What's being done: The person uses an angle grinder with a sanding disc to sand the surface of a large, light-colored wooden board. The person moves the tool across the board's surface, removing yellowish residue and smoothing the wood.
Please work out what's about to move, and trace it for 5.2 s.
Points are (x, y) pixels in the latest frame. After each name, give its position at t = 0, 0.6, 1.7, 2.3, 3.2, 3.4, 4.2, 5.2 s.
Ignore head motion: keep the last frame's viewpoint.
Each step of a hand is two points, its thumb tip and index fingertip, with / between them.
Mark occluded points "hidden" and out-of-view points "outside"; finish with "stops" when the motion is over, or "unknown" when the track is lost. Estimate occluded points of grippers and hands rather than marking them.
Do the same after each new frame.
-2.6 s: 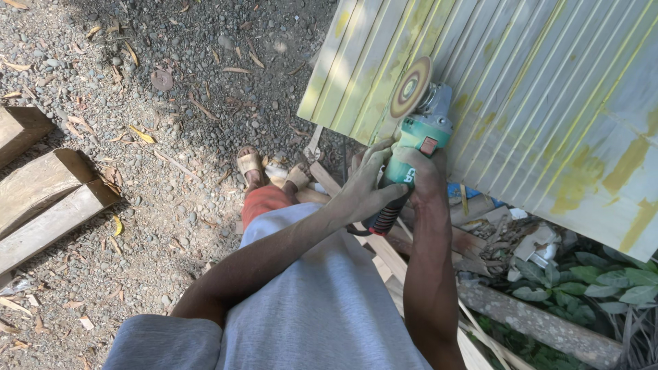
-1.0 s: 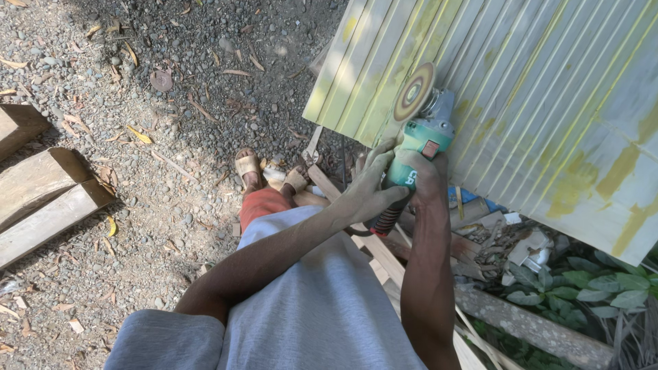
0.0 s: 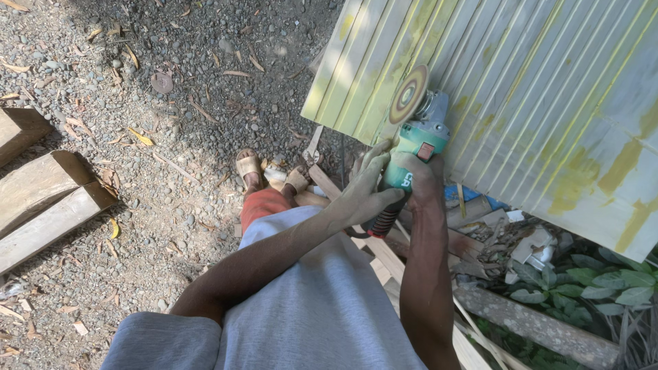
green angle grinder with sanding disc: (410, 156) (407, 160) (402, 168) (402, 167) (401, 172) (401, 174) (400, 174) (400, 179)
left hand: (400, 196)/(390, 154) (397, 201)/(387, 157) (393, 208)/(381, 164) (392, 209)/(381, 167) (391, 210)/(382, 168) (391, 210)/(382, 171) (389, 213)/(381, 172) (388, 214)/(378, 176)
right hand: (400, 155)/(401, 141) (397, 162)/(400, 145) (391, 170)/(395, 153) (390, 170)/(394, 156) (389, 174)/(393, 159) (390, 175)/(394, 158) (387, 177)/(391, 160) (386, 181)/(389, 161)

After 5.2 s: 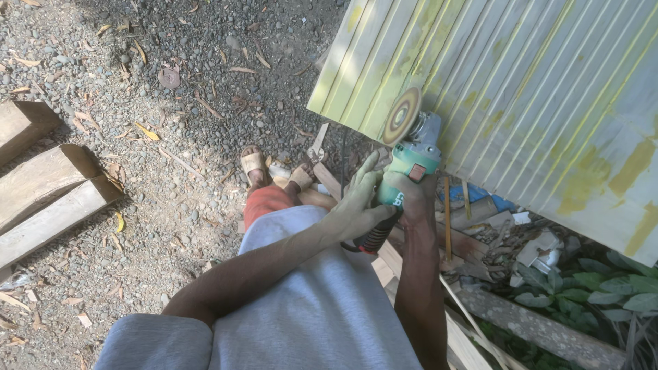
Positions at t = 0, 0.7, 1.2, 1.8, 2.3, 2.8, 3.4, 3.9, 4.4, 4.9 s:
green angle grinder with sanding disc: (405, 174) (404, 177) (403, 177) (402, 178) (401, 178) (400, 177) (404, 174) (407, 165) (410, 157) (408, 165)
left hand: (392, 209)/(383, 170) (391, 215)/(384, 175) (390, 214)/(383, 174) (389, 215)/(381, 172) (389, 215)/(381, 176) (389, 215)/(381, 175) (392, 211)/(383, 171) (395, 202)/(383, 163) (400, 198)/(390, 153) (396, 203)/(385, 163)
right hand: (391, 175)/(394, 155) (390, 180)/(396, 159) (390, 181)/(395, 161) (388, 181)/(394, 163) (388, 181)/(395, 163) (387, 181)/(391, 166) (389, 177)/(394, 163) (394, 167)/(397, 152) (398, 158)/(399, 145) (394, 167)/(405, 145)

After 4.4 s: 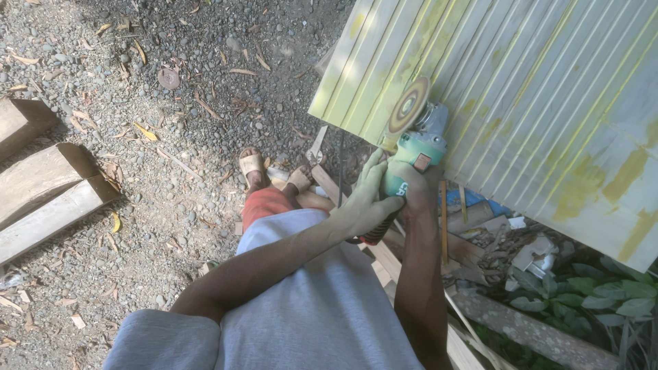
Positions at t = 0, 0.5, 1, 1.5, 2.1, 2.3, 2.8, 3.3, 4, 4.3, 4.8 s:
green angle grinder with sanding disc: (409, 163) (407, 171) (403, 179) (401, 185) (398, 194) (397, 197) (465, 230) (466, 266) (446, 266) (410, 270) (382, 270)
left hand: (399, 204)/(390, 158) (395, 208)/(385, 168) (392, 214)/(382, 174) (388, 219)/(380, 181) (384, 230)/(377, 189) (384, 231)/(376, 191) (382, 207)/(387, 166) (359, 148)/(384, 113) (378, 134)/(398, 97) (383, 103)/(420, 79) (364, 140)/(384, 130)
right hand: (397, 164)/(399, 151) (394, 173)/(405, 151) (391, 180)/(394, 167) (389, 187)/(396, 167) (384, 198)/(387, 185) (383, 201)/(387, 188) (458, 236)/(464, 203) (470, 267)/(472, 243) (448, 269)/(450, 251) (415, 273)/(415, 256) (380, 275)/(378, 258)

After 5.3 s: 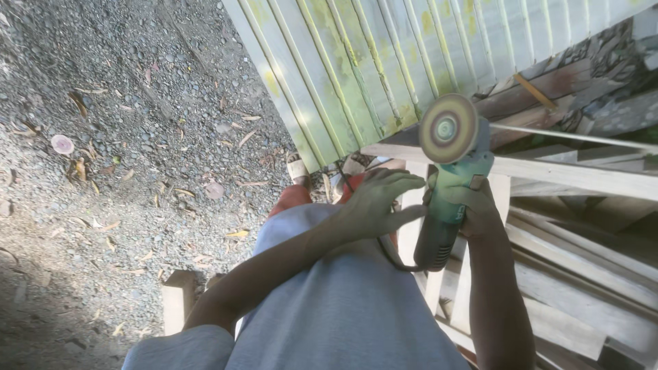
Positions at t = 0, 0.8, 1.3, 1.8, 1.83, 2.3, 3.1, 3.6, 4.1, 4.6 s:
green angle grinder with sanding disc: (452, 190) (445, 173) (442, 174) (445, 172) (444, 172) (442, 169) (446, 174) (447, 176) stops
left hand: (421, 215)/(420, 186) (448, 201)/(445, 166) (443, 196)/(437, 163) (446, 197)/(439, 165) (446, 196)/(439, 165) (445, 193)/(440, 162) (449, 200)/(442, 166) (449, 200)/(440, 165) (448, 204)/(442, 167) (448, 202)/(439, 160)
right hand: (450, 196)/(442, 175) (434, 183)/(431, 161) (432, 181)/(429, 158) (435, 181)/(431, 162) (435, 180)/(431, 162) (434, 177)/(429, 155) (438, 184)/(430, 159) (438, 184)/(431, 152) (437, 187)/(429, 159) (434, 187)/(426, 156)

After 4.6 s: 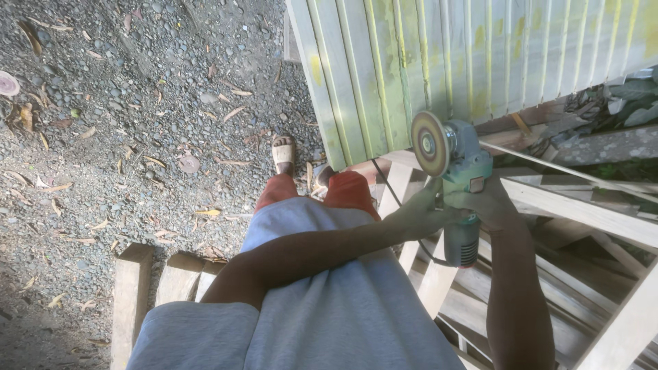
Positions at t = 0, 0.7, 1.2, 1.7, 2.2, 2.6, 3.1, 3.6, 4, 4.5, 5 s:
green angle grinder with sanding disc: (464, 191) (462, 189) (460, 190) (459, 176) (459, 170) (478, 158) (526, 152) (534, 147) (526, 147) (523, 152) (511, 154)
left hand: (464, 213)/(457, 170) (462, 214)/(459, 180) (460, 214)/(457, 184) (460, 199)/(453, 168) (458, 194)/(452, 162) (439, 213)/(438, 165) (390, 149)/(406, 95) (375, 151)/(408, 137) (388, 163)/(409, 154) (398, 185)/(407, 174) (413, 174)/(418, 146)
right hand: (453, 197)/(449, 165) (447, 196)/(444, 162) (447, 197)/(443, 163) (450, 184)/(445, 156) (447, 178)/(443, 155) (466, 161)/(464, 140) (519, 149)/(517, 130) (530, 149)/(522, 125) (521, 150)/(512, 126) (519, 152)/(506, 126) (502, 157)/(495, 133)

